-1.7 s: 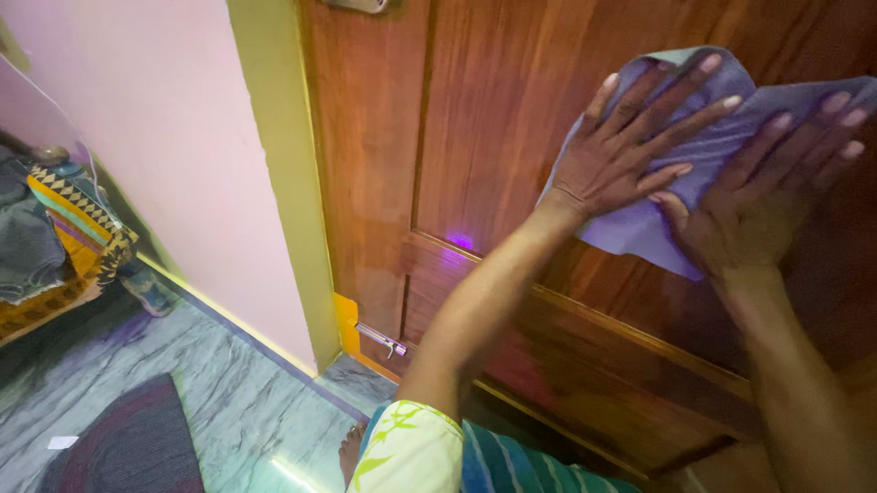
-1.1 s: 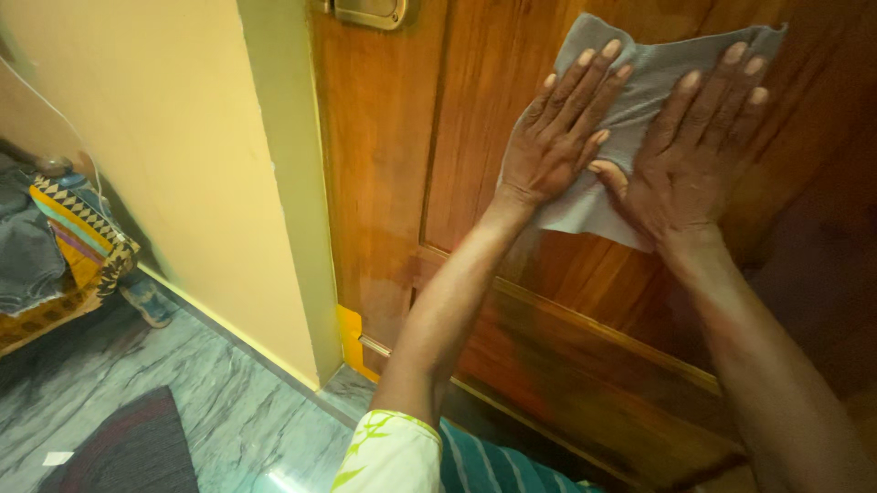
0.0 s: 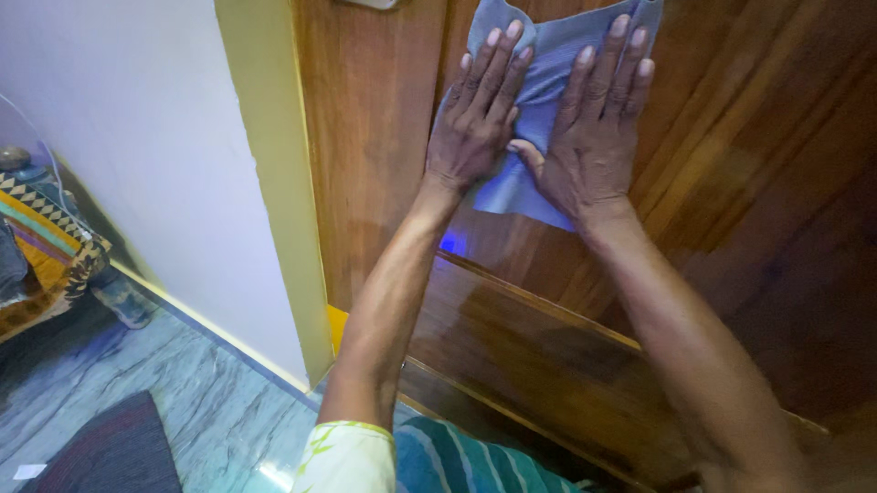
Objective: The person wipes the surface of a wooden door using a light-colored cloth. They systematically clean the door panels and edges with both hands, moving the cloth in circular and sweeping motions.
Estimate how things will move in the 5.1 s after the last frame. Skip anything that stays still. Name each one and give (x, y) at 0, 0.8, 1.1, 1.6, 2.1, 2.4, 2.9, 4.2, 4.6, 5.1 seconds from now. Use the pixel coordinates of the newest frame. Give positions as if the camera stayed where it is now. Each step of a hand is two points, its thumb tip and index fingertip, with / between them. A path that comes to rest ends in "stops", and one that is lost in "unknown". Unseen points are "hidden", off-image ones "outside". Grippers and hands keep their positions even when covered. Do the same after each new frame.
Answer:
light grey cloth: (541, 103) (466, 115) (435, 124) (410, 139) (439, 178) (482, 175) (560, 193) (821, 282) (851, 315) (812, 345)
left hand: (514, 107)/(523, 47) (454, 102)/(430, 45) (424, 111)/(390, 53) (397, 133)/(363, 85) (444, 183)/(414, 137) (488, 187)/(470, 139) (566, 188)/(557, 124) (836, 292)/outside (862, 324)/outside (790, 348)/(858, 309)
right hand: (517, 154)/(597, 56) (443, 160)/(505, 60) (428, 173)/(467, 78) (407, 198)/(428, 112) (439, 225)/(463, 151) (475, 232)/(510, 159) (541, 232)/(606, 166) (762, 313)/outside (789, 343)/outside (756, 357)/outside

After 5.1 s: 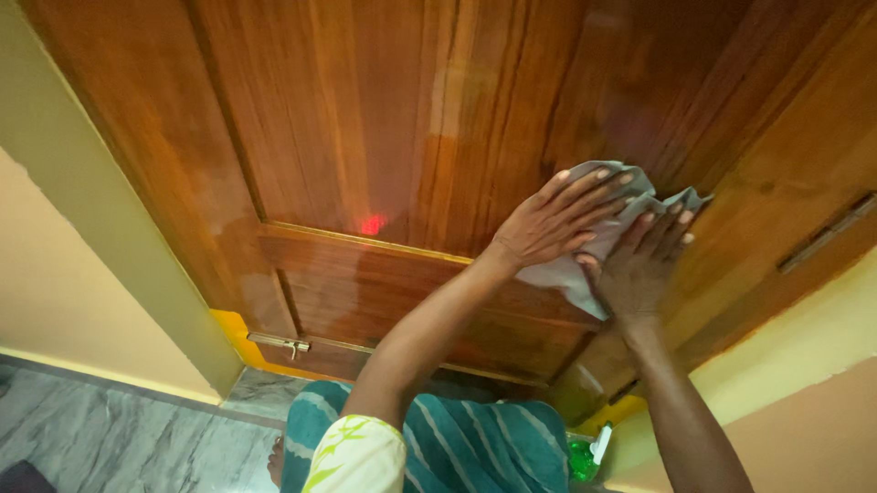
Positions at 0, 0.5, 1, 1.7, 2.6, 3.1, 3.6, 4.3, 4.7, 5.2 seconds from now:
light grey cloth: (610, 233) (551, 232) (479, 201) (383, 192) (319, 233) (331, 280) (361, 300) (450, 314) (502, 326) (554, 339)
left hand: (596, 240)/(629, 195) (542, 233)/(558, 191) (467, 211)/(468, 169) (383, 202)/(366, 169) (320, 242)/(297, 213) (331, 289)/(300, 253) (363, 306)/(332, 270) (453, 320)/(433, 282) (504, 337)/(488, 298) (557, 356)/(547, 315)
right hand: (579, 254)/(650, 214) (532, 250)/(589, 202) (462, 227)/(502, 166) (384, 220)/(402, 154) (331, 267)/(334, 204) (352, 310)/(351, 271) (374, 321)/(385, 285) (458, 321)/(476, 293) (511, 329)/(531, 307) (563, 340)/(582, 322)

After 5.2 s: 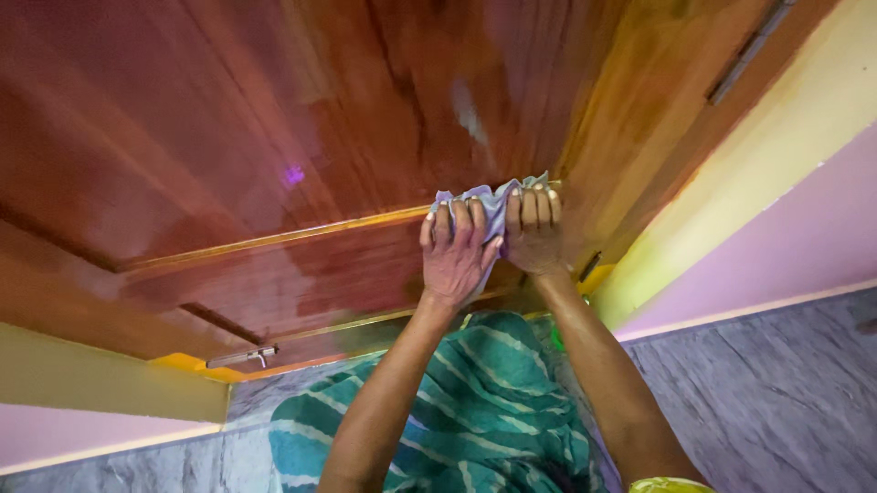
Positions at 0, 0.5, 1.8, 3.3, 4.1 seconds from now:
light grey cloth: (492, 222) (515, 217) (367, 240) (308, 319) (351, 308)
left hand: (499, 239)/(474, 201) (519, 235)/(505, 198) (354, 247)/(318, 225) (321, 312)/(245, 318) (362, 305)/(291, 318)
right hand: (505, 219)/(516, 193) (525, 216)/(541, 191) (378, 271)/(386, 221) (352, 336)/(342, 308) (385, 325)/(368, 303)

